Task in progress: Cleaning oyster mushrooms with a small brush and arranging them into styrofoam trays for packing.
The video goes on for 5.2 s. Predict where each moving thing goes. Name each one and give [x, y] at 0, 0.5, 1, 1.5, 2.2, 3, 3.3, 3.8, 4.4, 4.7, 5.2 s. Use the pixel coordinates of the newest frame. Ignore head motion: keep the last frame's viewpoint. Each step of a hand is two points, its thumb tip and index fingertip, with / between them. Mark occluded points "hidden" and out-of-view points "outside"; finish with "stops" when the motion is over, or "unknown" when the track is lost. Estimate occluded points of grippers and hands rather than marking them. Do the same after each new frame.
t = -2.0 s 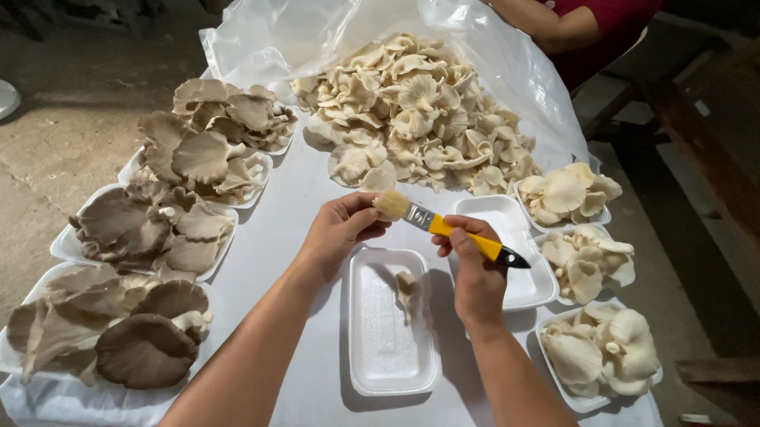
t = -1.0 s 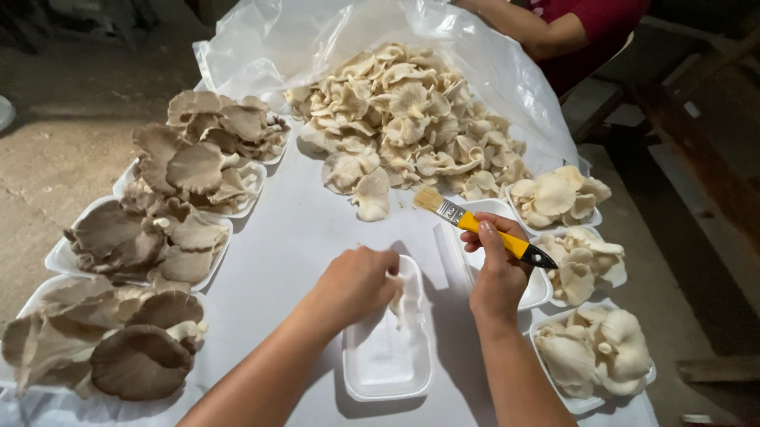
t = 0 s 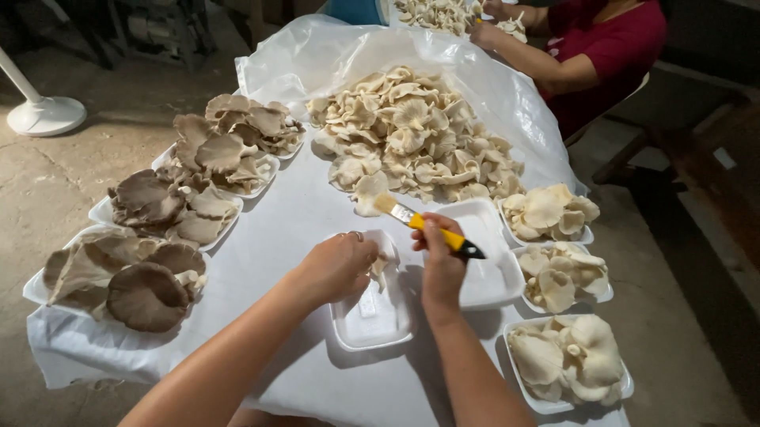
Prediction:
yellow-handled brush: [427, 225] [458, 218] [417, 230] [421, 242] [424, 232] [428, 225] [420, 225] [417, 226] [399, 236] [404, 234] [416, 229]
small white oyster mushroom: hidden hidden hidden hidden hidden [330, 205] [324, 194] [354, 201] [353, 199] [354, 199] [346, 205]
left hand: [362, 274]/[370, 261] [366, 253]/[380, 234] [383, 172]/[379, 169] [442, 196]/[448, 177] [376, 187]/[384, 179] [316, 220]/[337, 192] [323, 199]/[330, 180] [353, 214]/[359, 189] [350, 216]/[365, 188] [349, 215]/[362, 187] [351, 205]/[363, 195]
right hand: [429, 223]/[425, 217] [460, 215]/[457, 206] [413, 228]/[413, 217] [405, 231]/[400, 225] [421, 228]/[417, 223] [430, 225]/[427, 215] [427, 224]/[422, 214] [418, 228]/[415, 213] [398, 234]/[392, 223] [403, 234]/[396, 223] [416, 226]/[411, 216]

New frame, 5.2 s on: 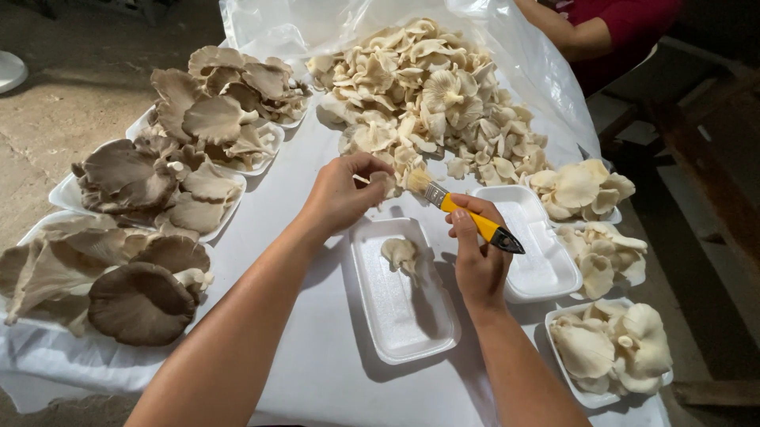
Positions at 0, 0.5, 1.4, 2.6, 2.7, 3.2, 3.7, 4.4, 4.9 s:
yellow-handled brush: [461, 211] [463, 214] [467, 212] [434, 219] [440, 217] [435, 211] [434, 212] [455, 207] [449, 206]
small white oyster mushroom: [381, 184] [389, 255] hidden [379, 244] stops
small white oyster mushroom: hidden [361, 185] [361, 185] [362, 180] [364, 180] [376, 172] [376, 169] [368, 172] [384, 175]
left hand: [381, 183]/[393, 170] [378, 244]/[388, 245] [401, 247]/[409, 241] [363, 187]/[366, 171] [367, 189]/[366, 167] [372, 183]/[382, 161] [368, 159]/[372, 148] [369, 161]/[371, 153] [379, 171]/[388, 153]
right hand: [462, 208]/[453, 196] [463, 207]/[453, 200] [465, 206]/[458, 197] [433, 217]/[424, 200] [436, 217]/[427, 198] [434, 219]/[423, 197] [438, 220]/[425, 198] [459, 212]/[446, 195] [452, 208]/[440, 191]

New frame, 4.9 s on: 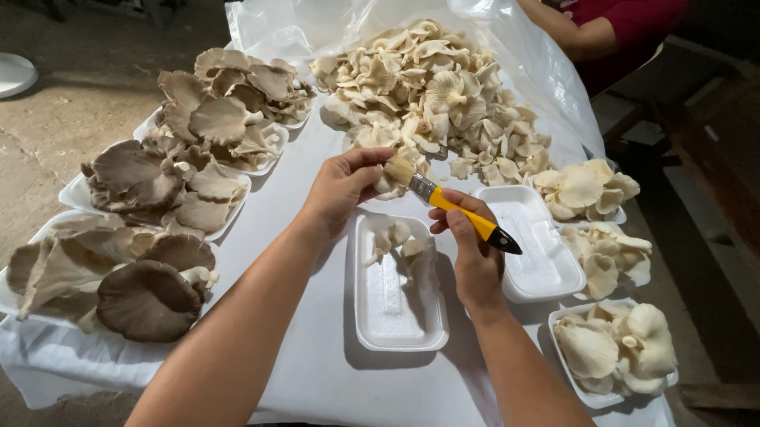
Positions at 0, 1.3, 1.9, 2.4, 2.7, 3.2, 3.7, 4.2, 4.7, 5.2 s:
yellow-handled brush: [451, 206] [465, 214] [479, 208] [479, 209] [479, 208] [476, 209] stops
small white oyster mushroom: [387, 176] [390, 177] [395, 225] [400, 270] stops
small white oyster mushroom: [346, 198] [346, 198] [346, 198] [338, 195] [334, 194] [328, 191] [328, 193] [332, 197] [335, 198] [353, 177]
left hand: [382, 171]/[391, 154] [380, 171]/[388, 157] [424, 223]/[424, 220] [368, 170]/[359, 178] [361, 195]/[360, 190] [326, 212]/[309, 164] [324, 221]/[306, 178] [317, 152]/[318, 170] [328, 169]/[326, 173] [335, 175]/[336, 174]
right hand: [455, 208]/[443, 191] [473, 211]/[456, 199] [486, 200]/[472, 195] [489, 201]/[472, 196] [488, 201]/[472, 196] [489, 203]/[470, 194] stops

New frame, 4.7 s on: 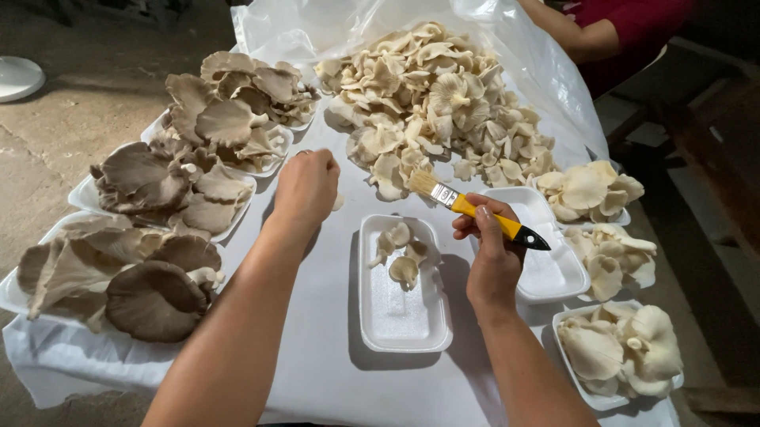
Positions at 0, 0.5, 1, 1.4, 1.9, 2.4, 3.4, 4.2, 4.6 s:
small white oyster mushroom: [337, 199] [355, 178] [393, 177] [391, 171] [398, 177] [395, 174] [398, 180] stops
left hand: [331, 170]/[328, 174] [337, 176]/[339, 175] [375, 176]/[379, 171] [372, 171]/[375, 164] [382, 176]/[385, 170] [376, 174]/[378, 167] [382, 177]/[385, 170] [382, 178]/[384, 173] [385, 182]/[388, 176]
right hand: [487, 204]/[469, 196] [486, 206]/[468, 196] [479, 210]/[467, 195] [473, 213]/[462, 200] [478, 207]/[466, 194] [478, 213]/[458, 200] [471, 211]/[458, 195] [473, 209]/[461, 190] [467, 210]/[454, 194]

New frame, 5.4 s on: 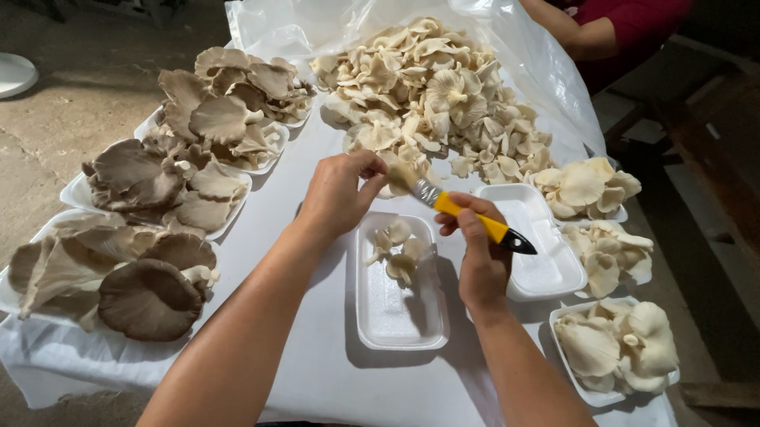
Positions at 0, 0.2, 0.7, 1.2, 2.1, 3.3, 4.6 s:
yellow-handled brush: [458, 210] [465, 213] [486, 205] [490, 204] [493, 205] [510, 201] [527, 200]
white styrofoam tray: [400, 281] [400, 281] [400, 281] [400, 281] [408, 294] stops
small white oyster mushroom: [397, 178] [394, 176] [407, 214] [398, 232] hidden hidden [414, 243]
left hand: [382, 178]/[385, 172] [379, 175]/[382, 168] [401, 213]/[397, 206] [407, 212]/[387, 212] [444, 245]/[418, 249] [415, 220]/[413, 223] [396, 179]/[405, 168]
right hand: [466, 207]/[450, 194] [477, 206]/[457, 198] [489, 201]/[479, 192] [497, 199]/[485, 189] [500, 197]/[487, 191] [520, 194]/[506, 185] [541, 195]/[524, 184]

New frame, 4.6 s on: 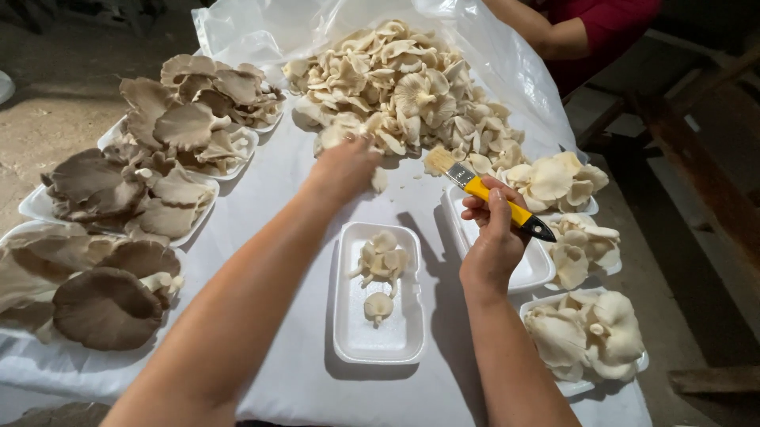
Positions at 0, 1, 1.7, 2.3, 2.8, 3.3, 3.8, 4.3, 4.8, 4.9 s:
yellow-handled brush: [488, 195] [458, 199] [459, 198] [450, 202] [435, 203] [427, 209] [435, 201] [443, 207] [428, 203] [429, 202]
small white oyster mushroom: hidden hidden [331, 168] [364, 167] [363, 173] [359, 170] [371, 178] [366, 168] stops
left hand: [367, 179]/[376, 168] [333, 190]/[339, 170] [344, 163]/[343, 159] [350, 163]/[355, 159] [349, 178]/[352, 168] [343, 169]/[345, 164] [355, 170]/[359, 167] [349, 165]/[354, 158] [366, 177]/[373, 168] [368, 178]/[376, 168]
right hand: [500, 189]/[486, 179] [464, 192]/[452, 185] [468, 193]/[454, 186] [457, 199]/[444, 189] [441, 197]/[428, 188] [432, 207]/[419, 194] [438, 200]/[429, 184] [446, 204]/[434, 194] [431, 202]/[418, 191] [436, 201]/[422, 190]

